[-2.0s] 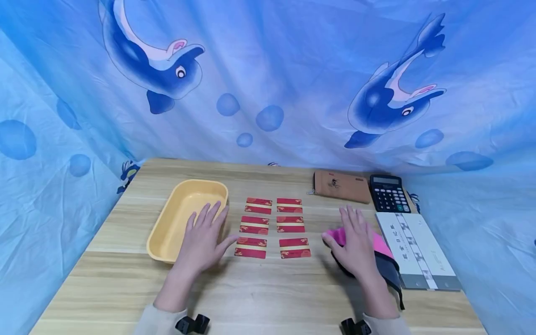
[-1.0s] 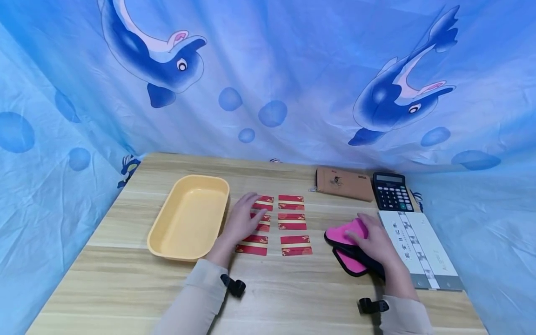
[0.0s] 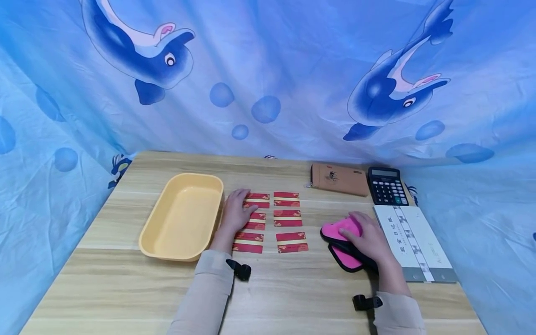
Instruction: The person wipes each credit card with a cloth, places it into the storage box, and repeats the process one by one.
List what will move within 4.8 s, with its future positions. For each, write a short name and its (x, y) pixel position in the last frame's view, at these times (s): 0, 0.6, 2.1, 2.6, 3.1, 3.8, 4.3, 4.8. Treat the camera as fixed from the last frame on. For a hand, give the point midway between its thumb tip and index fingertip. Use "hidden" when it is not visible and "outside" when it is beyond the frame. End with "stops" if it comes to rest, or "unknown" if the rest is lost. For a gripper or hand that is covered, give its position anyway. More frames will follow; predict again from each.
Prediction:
red credit card with gold stripe: (257, 201) (257, 199) (257, 195) (268, 195) (285, 197) (285, 198) (293, 199) (289, 200)
pink cloth with black trim: (348, 241) (348, 241) (350, 241) (344, 239) (333, 238) (320, 229) (326, 235) (321, 236)
left hand: (249, 197) (249, 200) (246, 192) (255, 192) (270, 192) (285, 195) (280, 196) (281, 198)
right hand: (342, 221) (341, 223) (353, 220) (339, 213) (317, 204) (287, 205) (296, 202) (295, 197)

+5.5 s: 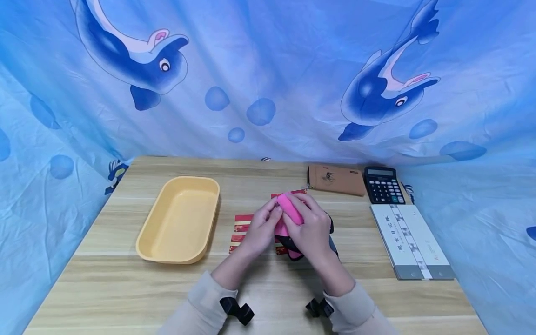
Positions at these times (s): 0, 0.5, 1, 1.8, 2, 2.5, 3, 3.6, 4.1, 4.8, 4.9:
pink cloth with black trim: (292, 221) (307, 220) (316, 217) (305, 220) (301, 220) (292, 218) (288, 217) (293, 214) (285, 217) stops
left hand: (280, 202) (261, 194) (254, 197) (260, 198) (262, 200) (269, 204) (268, 201) (272, 200) (272, 200) stops
right hand: (281, 202) (299, 199) (311, 196) (299, 200) (294, 200) (284, 197) (280, 199) (288, 195) (281, 197) (278, 201) (284, 198)

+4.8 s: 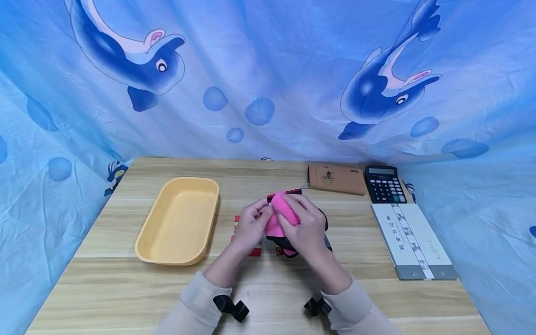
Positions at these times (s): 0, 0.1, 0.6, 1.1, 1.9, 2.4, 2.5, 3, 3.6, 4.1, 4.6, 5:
red credit card with gold stripe: (273, 198) (275, 200) (255, 191) (217, 175) (193, 186) (193, 197) (193, 197) (194, 200) stops
pink cloth with black trim: (284, 221) (287, 219) (313, 214) (319, 215) (316, 219) (315, 220) (315, 220) (315, 221) (318, 220) (323, 220) (325, 221) (327, 223)
left hand: (273, 204) (272, 205) (243, 190) (195, 172) (172, 188) (176, 195) (176, 196) (176, 197) (196, 177) (249, 187) (259, 195) (265, 198)
right hand: (277, 202) (283, 199) (311, 193) (320, 195) (315, 199) (313, 200) (313, 201) (313, 201) (317, 200) (323, 200) (325, 203) (326, 204)

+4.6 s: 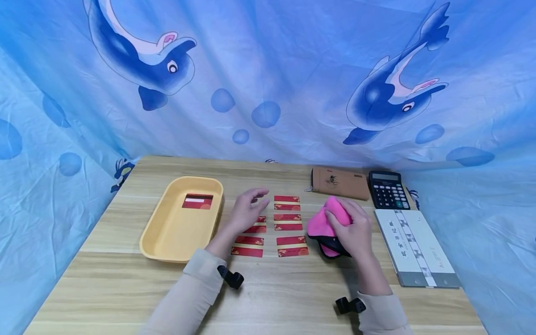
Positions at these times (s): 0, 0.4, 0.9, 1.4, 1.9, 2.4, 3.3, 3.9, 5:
red credit card with gold stripe: (287, 203) (287, 203) (287, 203) (287, 202) (284, 201) (280, 198) (284, 199) (285, 202) (296, 192)
pink cloth with black trim: (328, 224) (330, 227) (334, 228) (333, 229) (333, 233) (331, 236) (317, 234) (297, 222) (292, 219)
left hand: (264, 196) (269, 199) (275, 198) (276, 200) (276, 200) (270, 196) (270, 196) (282, 202) (277, 196)
right hand: (328, 206) (329, 208) (333, 211) (332, 212) (333, 216) (330, 218) (312, 217) (288, 205) (280, 203)

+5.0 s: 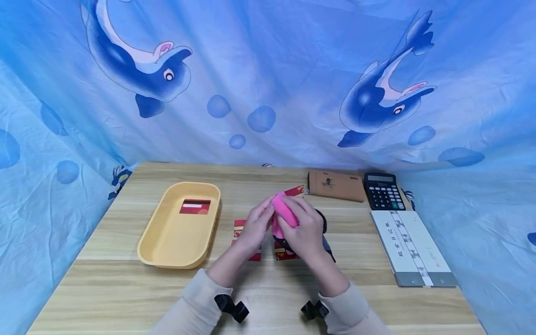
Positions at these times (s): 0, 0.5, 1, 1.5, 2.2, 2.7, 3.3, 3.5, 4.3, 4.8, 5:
red credit card with gold stripe: (291, 194) (277, 205) (272, 199) (274, 196) (276, 199) (281, 203) (282, 205) (281, 203) (278, 206) (260, 195) (253, 194)
pink cloth with black trim: (288, 221) (288, 222) (309, 217) (315, 218) (303, 220) (293, 223) (295, 221) (295, 220) (290, 222) (310, 221) (314, 220)
left hand: (273, 198) (270, 203) (258, 198) (262, 201) (261, 200) (277, 207) (270, 206) (273, 205) (269, 207) (247, 195) (236, 190)
right hand: (276, 205) (285, 202) (308, 197) (317, 198) (301, 201) (283, 206) (293, 202) (286, 203) (288, 202) (309, 200) (313, 200)

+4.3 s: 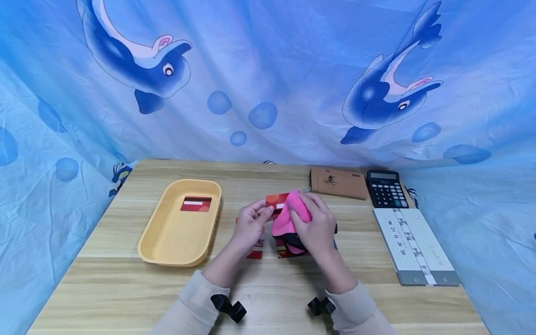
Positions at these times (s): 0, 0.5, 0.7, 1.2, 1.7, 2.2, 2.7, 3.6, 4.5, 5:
red credit card with gold stripe: (280, 204) (262, 193) (254, 192) (222, 181) (206, 187) (197, 195) (197, 200) stops
pink cloth with black trim: (291, 221) (312, 219) (316, 219) (318, 220) (318, 221) (319, 222) stops
left hand: (271, 206) (248, 192) (237, 188) (201, 179) (185, 187) (178, 195) (178, 200) (181, 198) (239, 197) (256, 215)
right hand: (290, 201) (311, 198) (315, 198) (318, 199) unknown

